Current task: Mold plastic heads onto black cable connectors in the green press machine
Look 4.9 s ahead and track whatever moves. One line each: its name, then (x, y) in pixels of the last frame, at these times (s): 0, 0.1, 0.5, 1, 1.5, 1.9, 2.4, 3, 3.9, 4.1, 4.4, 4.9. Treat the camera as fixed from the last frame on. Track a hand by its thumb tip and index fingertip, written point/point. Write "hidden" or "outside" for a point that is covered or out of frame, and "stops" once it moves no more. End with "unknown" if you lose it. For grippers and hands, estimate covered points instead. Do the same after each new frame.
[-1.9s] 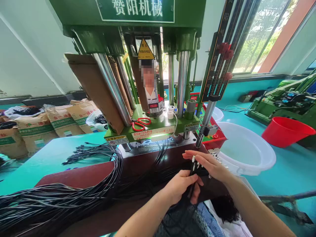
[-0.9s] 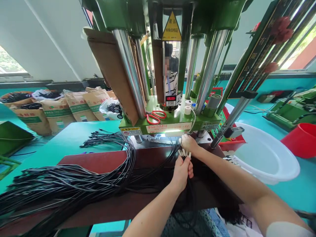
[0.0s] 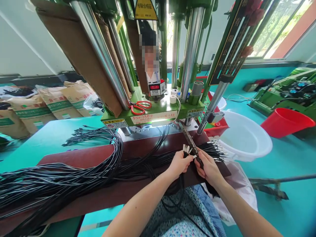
black cable bunch with metal connectors: (187, 153) (187, 153) (188, 154) (184, 153) (180, 154) (185, 156) (183, 156) (184, 156) (181, 156) (181, 156) (180, 158) (182, 156)
slotted metal jig bar: (191, 143) (191, 143) (190, 143) (191, 145) (190, 145) (188, 144) (185, 144) (186, 145) (185, 147) (185, 147) (183, 149) (186, 146)
left hand: (197, 155)/(189, 158) (197, 156)/(189, 159) (197, 158)/(189, 160) (193, 153)/(188, 157) (183, 146)/(184, 152) (187, 150)/(185, 154) (184, 149)/(181, 152) (181, 148)/(180, 153) (178, 143)/(176, 149) (178, 143)/(176, 150) (178, 144)/(175, 152) unknown
right hand: (198, 151)/(193, 146) (198, 152)/(193, 147) (195, 154)/(192, 148) (198, 153)/(193, 148) (196, 154)/(192, 148) (196, 155)/(192, 149) (193, 157)/(189, 151) (196, 156)/(191, 150) (195, 157)/(190, 151) (195, 157)/(190, 152) (192, 159)/(188, 153) (196, 157)/(191, 152)

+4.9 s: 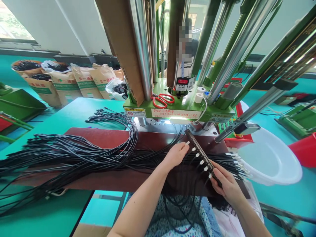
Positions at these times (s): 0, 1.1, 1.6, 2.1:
black cable bunch with metal connectors: (196, 161) (193, 163) (196, 165) (183, 141)
slotted metal jig bar: (201, 153) (199, 156) (191, 143) (186, 134)

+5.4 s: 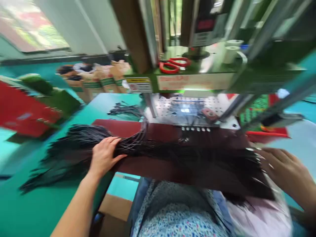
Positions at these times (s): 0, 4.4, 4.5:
left hand: (126, 152)/(123, 137) (205, 118)/(212, 123) (204, 123)/(207, 127)
right hand: (264, 162)/(259, 158) (210, 94)/(206, 100) (211, 96)/(208, 102)

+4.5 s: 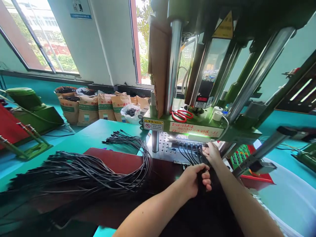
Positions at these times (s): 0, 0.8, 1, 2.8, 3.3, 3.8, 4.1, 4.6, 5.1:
black cable bunch with metal connectors: hidden (196, 176) (196, 176) (194, 159) (193, 157) (189, 157) (189, 156) (189, 156) (189, 159)
slotted metal jig bar: hidden (194, 166) (194, 166) hidden (189, 150) (188, 148) (187, 147) (188, 148) hidden
black cable bunch with molded heads: (192, 157) (88, 135) (104, 144) hidden hidden hidden hidden hidden hidden
slotted metal jig bar: (189, 145) (185, 154) (182, 153) hidden hidden hidden hidden hidden hidden
left hand: (204, 165)/(208, 169) (112, 129)/(111, 135) (127, 142)/(126, 144) (196, 148)/(199, 149) (189, 145)/(189, 145) (177, 143)/(178, 140) (181, 140)/(180, 140) (181, 142)/(181, 140) (187, 143)/(186, 142)
right hand: (205, 138)/(203, 143) (201, 154)/(201, 156) (197, 159)/(198, 159) unknown

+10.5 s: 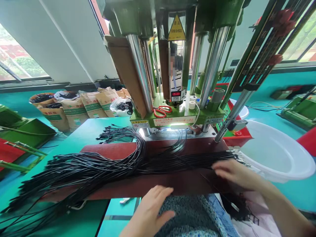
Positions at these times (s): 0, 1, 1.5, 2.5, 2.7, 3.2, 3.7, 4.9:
slotted metal jig bar: hidden hidden hidden hidden hidden hidden (197, 139) (203, 153)
black cable bunch with metal connectors: hidden (207, 156) (206, 128) (209, 171) (209, 172) (205, 175) (190, 162) (203, 169)
left hand: (170, 210)/(171, 190) (200, 158)/(193, 154) (196, 146)/(188, 152) (209, 179)/(215, 192) (210, 171)/(218, 184) (210, 166)/(208, 173) (194, 159)/(195, 165) (216, 174)/(206, 176)

